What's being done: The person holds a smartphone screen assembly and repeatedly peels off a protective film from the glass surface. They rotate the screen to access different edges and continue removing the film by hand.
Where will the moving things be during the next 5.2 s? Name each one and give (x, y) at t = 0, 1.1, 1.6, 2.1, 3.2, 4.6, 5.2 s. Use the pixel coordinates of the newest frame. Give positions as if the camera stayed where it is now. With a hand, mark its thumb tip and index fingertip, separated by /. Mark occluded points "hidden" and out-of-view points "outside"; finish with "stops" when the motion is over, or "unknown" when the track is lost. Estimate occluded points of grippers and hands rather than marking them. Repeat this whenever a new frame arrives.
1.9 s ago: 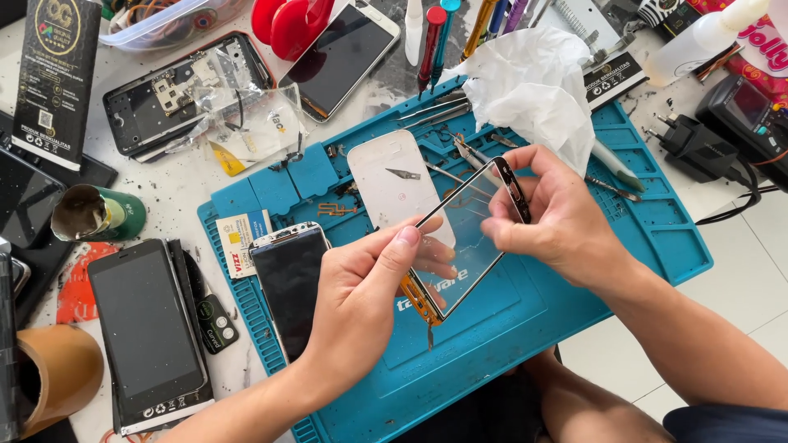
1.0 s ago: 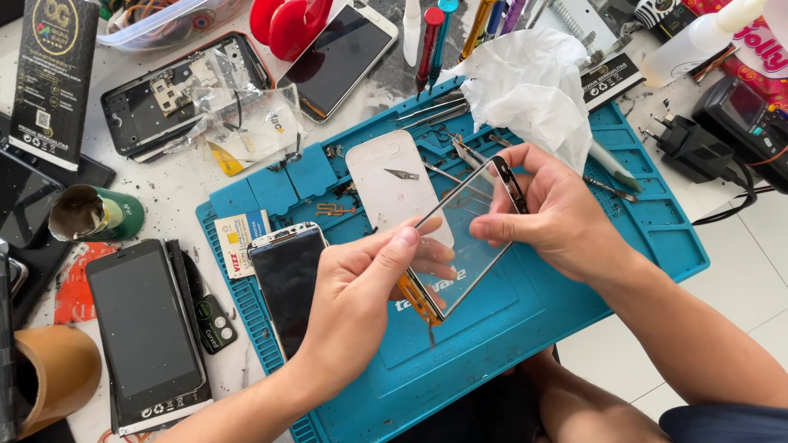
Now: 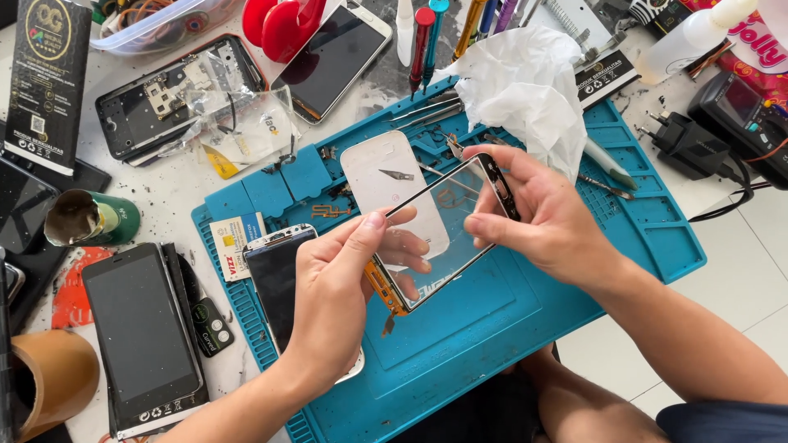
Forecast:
clear phone touchscreen glass with black border and orange flex cable: (437, 236) (427, 231) (436, 238) (436, 238) (419, 209) (430, 204) (430, 202)
left hand: (378, 218)/(417, 216) (365, 215)/(405, 216) (372, 231)/(408, 225) (382, 242)/(412, 228) (360, 225)/(385, 208) stops
right hand: (469, 222)/(461, 152) (453, 218)/(443, 155) (466, 224)/(444, 163) (473, 171)/(459, 174) (444, 366)/(395, 243) (498, 233)/(499, 114) (500, 232)/(523, 129)

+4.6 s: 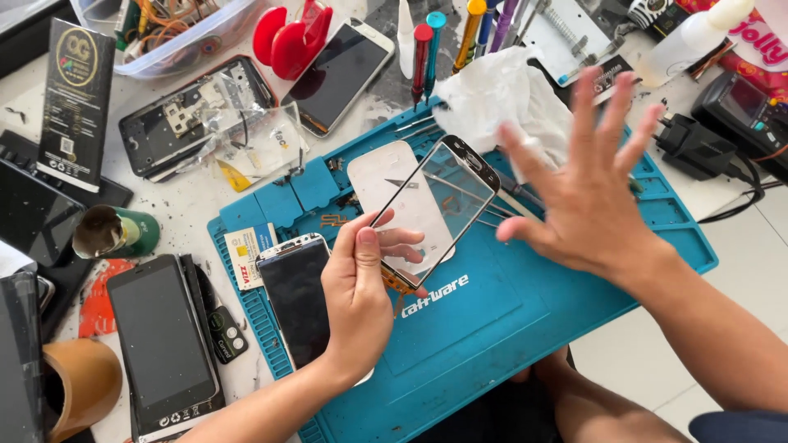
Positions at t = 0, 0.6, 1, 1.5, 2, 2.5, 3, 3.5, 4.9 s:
clear phone touchscreen glass with black border and orange flex cable: (433, 212) (433, 210) (461, 216) (466, 274) (468, 273) (459, 265) (464, 268) (464, 266) (462, 272)
left hand: (368, 234)/(391, 216) (365, 237)/(388, 216) (397, 255)/(420, 228) (454, 284)/(479, 265) (457, 286)/(481, 267) (451, 285)/(471, 257) (455, 285)/(479, 259) (451, 282)/(475, 256) (448, 278)/(472, 274)
right hand: (501, 238)/(499, 123) (503, 237)/(523, 137) (514, 213)/(517, 158) (471, 226)/(454, 211) (473, 243)/(465, 225) (461, 250)/(459, 223) (467, 263)/(457, 220) (482, 235)/(459, 220) (493, 235)/(466, 222)

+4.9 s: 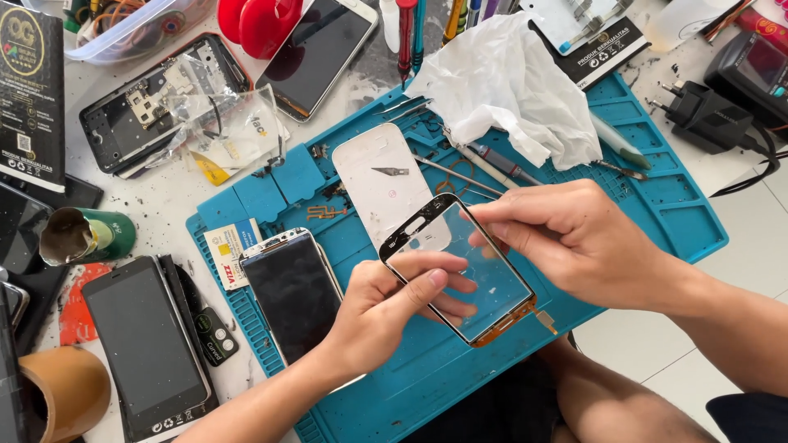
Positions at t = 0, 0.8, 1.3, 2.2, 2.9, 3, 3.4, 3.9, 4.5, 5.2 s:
clear phone touchscreen glass with black border and orange flex cable: (458, 269) (449, 269) (448, 273) (428, 265) (420, 260) (421, 260) (430, 259) (435, 258) (447, 264) (451, 263)
left hand: (443, 276)/(469, 269) (432, 272)/(462, 267) (433, 271)/(462, 269) (413, 258)/(438, 252) (399, 247)/(428, 245) (400, 249)/(430, 247) (417, 260)/(441, 252) (419, 261)/(444, 248) (436, 280)/(456, 263) (436, 275)/(458, 261)
right hand: (490, 228)/(461, 215) (465, 266)/(467, 230) (485, 242)/(464, 227) (468, 239)/(446, 211) (476, 237)/(480, 223) (474, 219)/(493, 222) (439, 240)/(468, 252) (489, 230)/(454, 198) (438, 204)/(458, 241) (469, 195)/(489, 195)

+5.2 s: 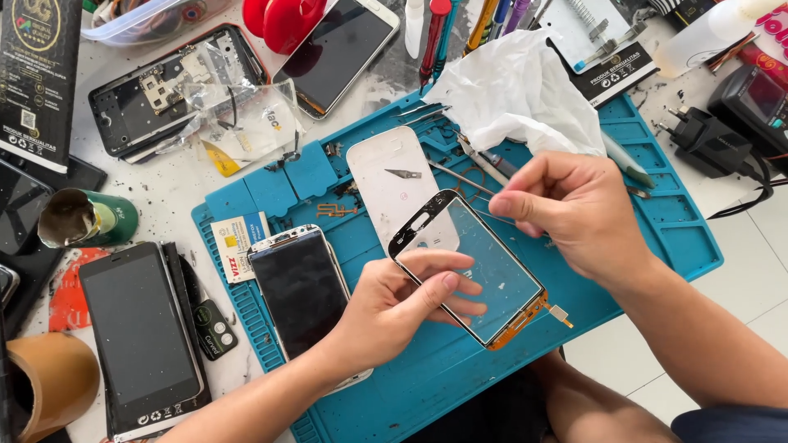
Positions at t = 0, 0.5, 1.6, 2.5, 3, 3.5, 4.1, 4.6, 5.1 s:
clear phone touchscreen glass with black border and orange flex cable: (468, 268) (473, 275) (474, 282) (477, 284) (472, 288) (468, 294) (464, 291) stops
left hand: (453, 279)/(474, 266) (459, 287)/(479, 275) (456, 287)/(474, 282) (464, 294)/(481, 284) (456, 298)/(462, 241) (446, 277)/(438, 205) (438, 268)/(432, 199) stops
right hand: (488, 202)/(508, 203) (475, 221)/(466, 227) (500, 212)/(476, 238) (486, 235)/(471, 236) (481, 229)/(477, 251) (469, 245)/(455, 230) (463, 250)/(448, 243) (451, 221)/(454, 251) (437, 233)/(448, 248)

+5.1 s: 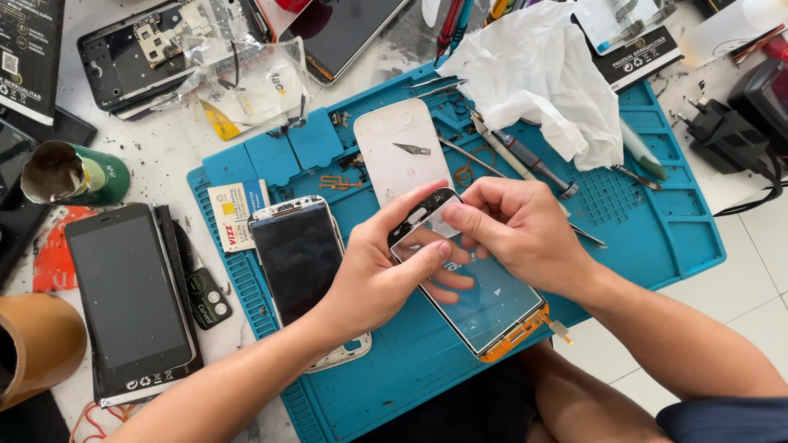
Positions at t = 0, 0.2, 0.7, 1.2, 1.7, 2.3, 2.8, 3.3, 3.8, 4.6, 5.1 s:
clear phone touchscreen glass with black border and orange flex cable: (468, 273) (468, 277) (474, 279) (472, 275) (477, 276) (471, 277) (473, 284) (476, 301) (474, 294) (473, 296) (477, 308)
left hand: (446, 248)/(446, 180) (447, 249)/(447, 180) (451, 253)/(449, 183) (449, 251)/(444, 179) (451, 255)/(449, 189) (450, 253)/(444, 199) (453, 258)/(450, 208) (463, 273)/(454, 233) (457, 263)/(450, 219) (460, 272)/(452, 229) (467, 283)/(462, 240)
right hand: (447, 212)/(457, 228) (468, 210)/(448, 226) (447, 194)/(472, 238) (443, 195)/(471, 241) (455, 209)/(458, 234) (459, 211)/(454, 216) (481, 191)/(456, 211) (457, 193)/(484, 239) (482, 235)/(459, 200) (482, 234)/(467, 218) (490, 182)/(488, 221)

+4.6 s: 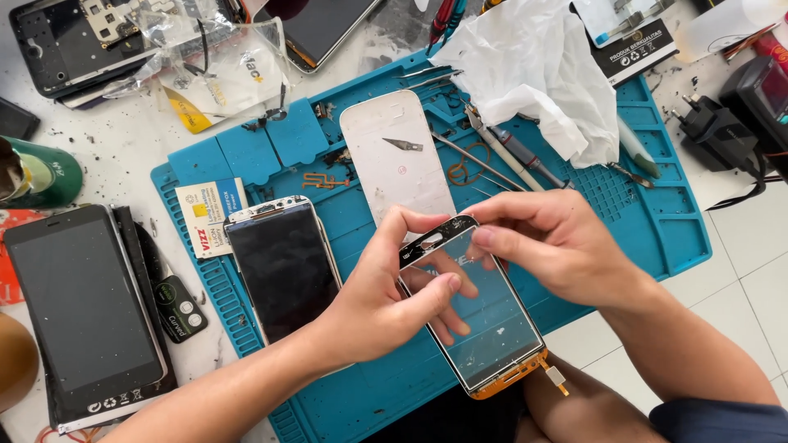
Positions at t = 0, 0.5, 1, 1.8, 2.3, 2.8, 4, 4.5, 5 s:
clear phone touchscreen glass with black border and orange flex cable: (472, 305) (477, 319) (469, 308) (471, 318) (476, 306) (473, 311) (473, 324) (475, 317) (475, 313)
left hand: (459, 280)/(449, 233) (467, 293)/(459, 245) (458, 284)/(450, 243) (467, 294)/(476, 236) (463, 281)/(470, 211) (464, 285)/(465, 237) (466, 293)/(471, 239) (460, 280)/(462, 228) (448, 267)/(451, 214)
right hand: (480, 238)/(464, 221) (489, 183)/(485, 225) (468, 251)/(452, 219) (505, 188)/(482, 186) (504, 247)/(474, 205) (468, 228)/(475, 249) (455, 211)/(493, 245) (499, 195)/(501, 203) (494, 205)/(497, 187)

